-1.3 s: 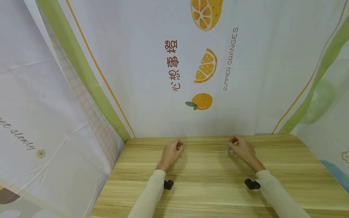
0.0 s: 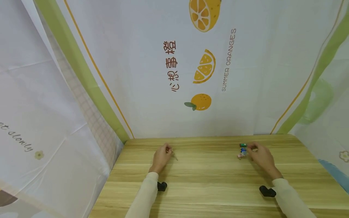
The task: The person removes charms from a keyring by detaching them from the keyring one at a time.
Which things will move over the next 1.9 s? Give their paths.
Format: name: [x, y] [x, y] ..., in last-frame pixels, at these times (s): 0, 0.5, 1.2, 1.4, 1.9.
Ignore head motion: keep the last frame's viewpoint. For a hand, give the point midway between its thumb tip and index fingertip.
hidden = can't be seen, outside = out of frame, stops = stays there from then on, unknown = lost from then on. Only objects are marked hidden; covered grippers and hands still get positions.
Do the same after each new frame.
right hand: [245, 148] [251, 150] [257, 154] [257, 155] [255, 153]

